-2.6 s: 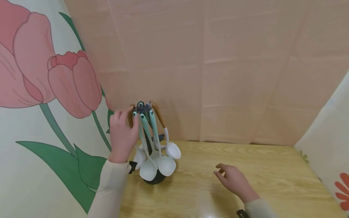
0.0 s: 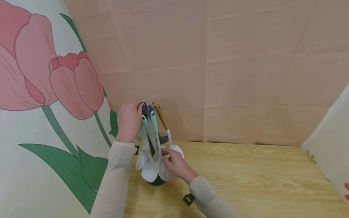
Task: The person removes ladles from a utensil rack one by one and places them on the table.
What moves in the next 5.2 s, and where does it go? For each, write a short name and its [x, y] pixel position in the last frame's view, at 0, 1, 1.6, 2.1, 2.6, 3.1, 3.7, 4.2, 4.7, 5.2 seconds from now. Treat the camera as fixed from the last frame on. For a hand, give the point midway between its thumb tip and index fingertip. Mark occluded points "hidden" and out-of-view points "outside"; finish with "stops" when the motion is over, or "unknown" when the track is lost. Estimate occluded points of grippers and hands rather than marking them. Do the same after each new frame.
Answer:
white ladle with teal handle: [160, 151] [161, 153] [161, 154] [161, 154] [162, 154] [165, 154] [168, 155] [170, 156] [174, 158] [177, 160]
right hand: [167, 155] [166, 155] [165, 156] [166, 156] [167, 156] [170, 156] [173, 158] [175, 158] [178, 159] [182, 161]

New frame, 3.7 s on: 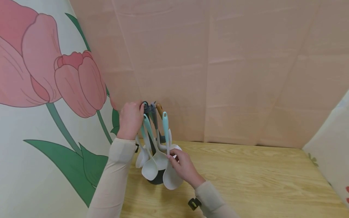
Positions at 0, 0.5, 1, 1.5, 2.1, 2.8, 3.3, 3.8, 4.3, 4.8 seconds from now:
white ladle with teal handle: [168, 154] [171, 155] [174, 157] [178, 159] [181, 163] [186, 166] [185, 168] [179, 171] [175, 174] [175, 176]
right hand: [173, 157] [176, 157] [179, 159] [182, 161] [187, 162] [192, 164] [191, 168] [185, 171] [182, 174] [182, 176]

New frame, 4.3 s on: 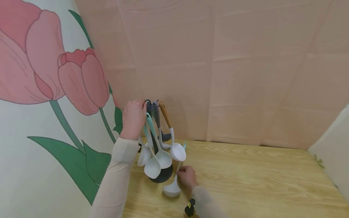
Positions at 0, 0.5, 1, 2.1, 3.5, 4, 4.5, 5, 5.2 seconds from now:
right hand: [184, 173] [184, 175] [184, 174] [182, 178] [188, 179] [195, 165] [187, 155] [181, 152] [178, 151]

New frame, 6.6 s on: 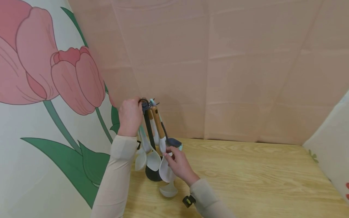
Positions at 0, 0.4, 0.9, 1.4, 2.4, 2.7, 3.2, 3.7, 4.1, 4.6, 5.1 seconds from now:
white ladle with wooden handle: [162, 145] [163, 145] [163, 146] [164, 145] [170, 149] [173, 150] [177, 152] [181, 155] [183, 158] [186, 161] [189, 164]
right hand: [170, 153] [169, 153] [169, 154] [170, 153] [175, 155] [178, 156] [182, 158] [186, 161] [188, 163] [192, 163] [194, 166]

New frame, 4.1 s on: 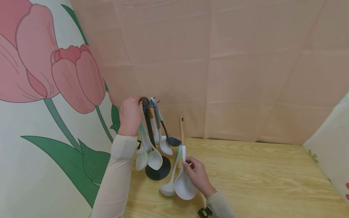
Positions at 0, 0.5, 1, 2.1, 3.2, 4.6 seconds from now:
white ladle with wooden handle: [184, 158] [186, 160] [190, 163] [190, 170] stops
right hand: [189, 162] [192, 163] [194, 166] [195, 172] stops

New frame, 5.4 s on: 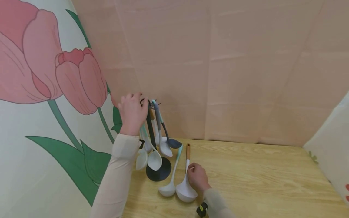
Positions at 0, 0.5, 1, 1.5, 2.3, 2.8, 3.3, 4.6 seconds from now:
white ladle with grey handle: [160, 131] [160, 131] [160, 131] [160, 131] [160, 131] [160, 132] [160, 133] [161, 140]
left hand: [152, 96] [153, 101] [153, 101] [153, 100] [154, 101] stops
right hand: [195, 169] [193, 169] [191, 168] [184, 166] [172, 151] [169, 146] stops

